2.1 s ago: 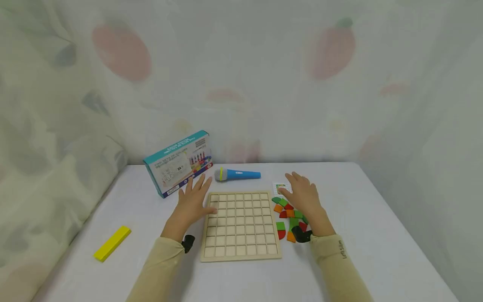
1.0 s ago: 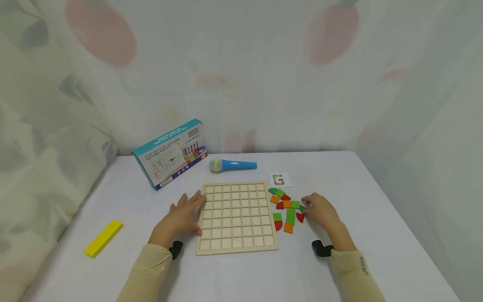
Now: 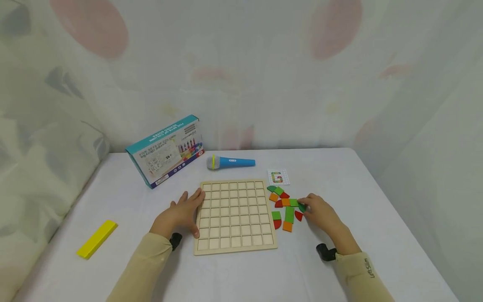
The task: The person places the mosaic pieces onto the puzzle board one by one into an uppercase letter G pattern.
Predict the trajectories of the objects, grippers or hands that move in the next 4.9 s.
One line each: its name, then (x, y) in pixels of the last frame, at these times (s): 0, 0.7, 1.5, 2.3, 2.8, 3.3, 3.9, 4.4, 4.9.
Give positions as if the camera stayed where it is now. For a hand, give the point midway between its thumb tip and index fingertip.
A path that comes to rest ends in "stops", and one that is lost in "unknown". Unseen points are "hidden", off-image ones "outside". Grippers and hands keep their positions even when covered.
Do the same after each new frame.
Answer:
dark green quarter-circle tile: (303, 207) (302, 207) (260, 187) (219, 191) (216, 194) stops
right hand: (296, 209) (297, 210) (255, 189) (213, 192) (209, 195) (209, 194) (234, 189) (272, 191) (273, 191)

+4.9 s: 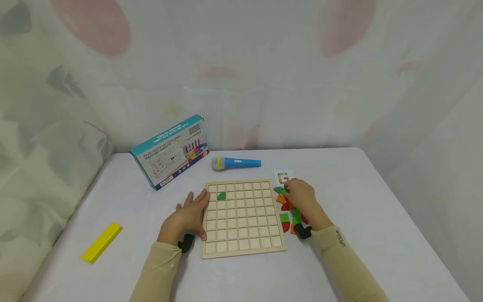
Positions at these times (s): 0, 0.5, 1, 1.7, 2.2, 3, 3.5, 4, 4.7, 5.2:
light green square tile: (285, 190) (287, 190) (258, 183) (230, 194) stops
right hand: (279, 192) (284, 193) (253, 185) (225, 194) (224, 194) (225, 198) (240, 199) (275, 199) (285, 206) (284, 202)

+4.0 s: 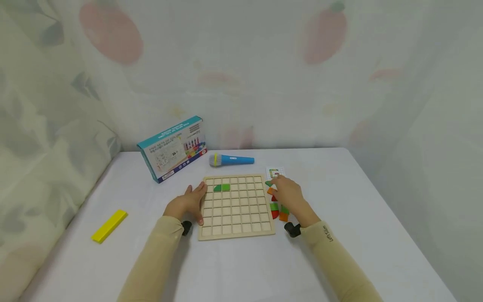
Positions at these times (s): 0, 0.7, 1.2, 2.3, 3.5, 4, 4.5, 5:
orange square tile: (281, 195) (281, 195) (280, 189) (234, 184) stops
dark green quarter-circle tile: (269, 183) (269, 183) (269, 183) (269, 183) (269, 183) (268, 182) (268, 183) (252, 181)
right hand: (265, 189) (275, 196) (274, 193) (229, 188) (240, 184) (264, 183) (263, 184) (246, 184)

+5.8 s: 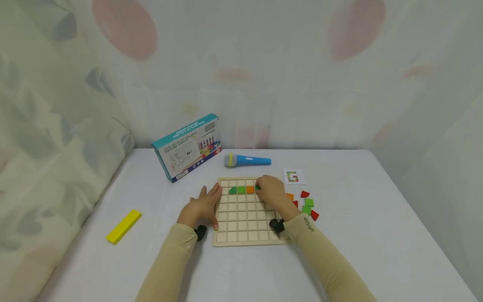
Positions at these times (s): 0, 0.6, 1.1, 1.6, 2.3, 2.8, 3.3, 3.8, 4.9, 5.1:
light green square tile: (309, 202) (309, 202) (309, 203) (308, 203) (309, 200) (268, 192) (236, 197) stops
right hand: (251, 191) (254, 191) (275, 190) (301, 199) (304, 201) (262, 195) (232, 199) (227, 199) (267, 192) (277, 193)

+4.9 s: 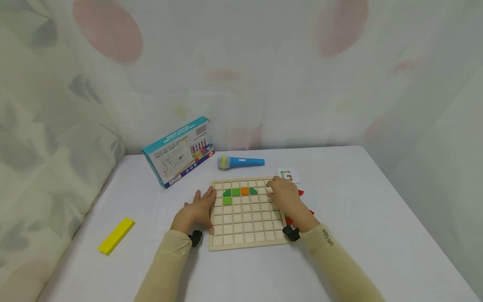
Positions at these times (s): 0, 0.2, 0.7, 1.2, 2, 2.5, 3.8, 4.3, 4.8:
orange square tile: hidden hidden (283, 196) (272, 189) (226, 209) stops
right hand: (262, 193) (271, 193) (277, 198) (266, 193) (223, 210) (221, 211) (267, 200) (295, 208) (297, 207)

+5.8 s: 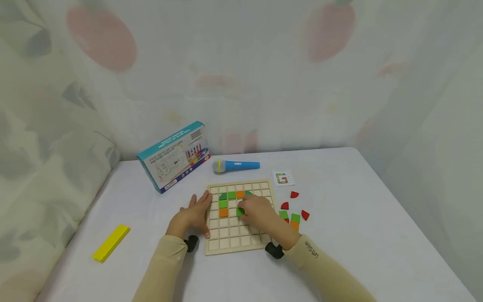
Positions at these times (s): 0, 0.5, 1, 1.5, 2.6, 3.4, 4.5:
light green square tile: (241, 211) (226, 220) stops
right hand: (236, 214) (221, 222) (218, 223) (216, 225) (281, 210) (300, 218) (291, 214)

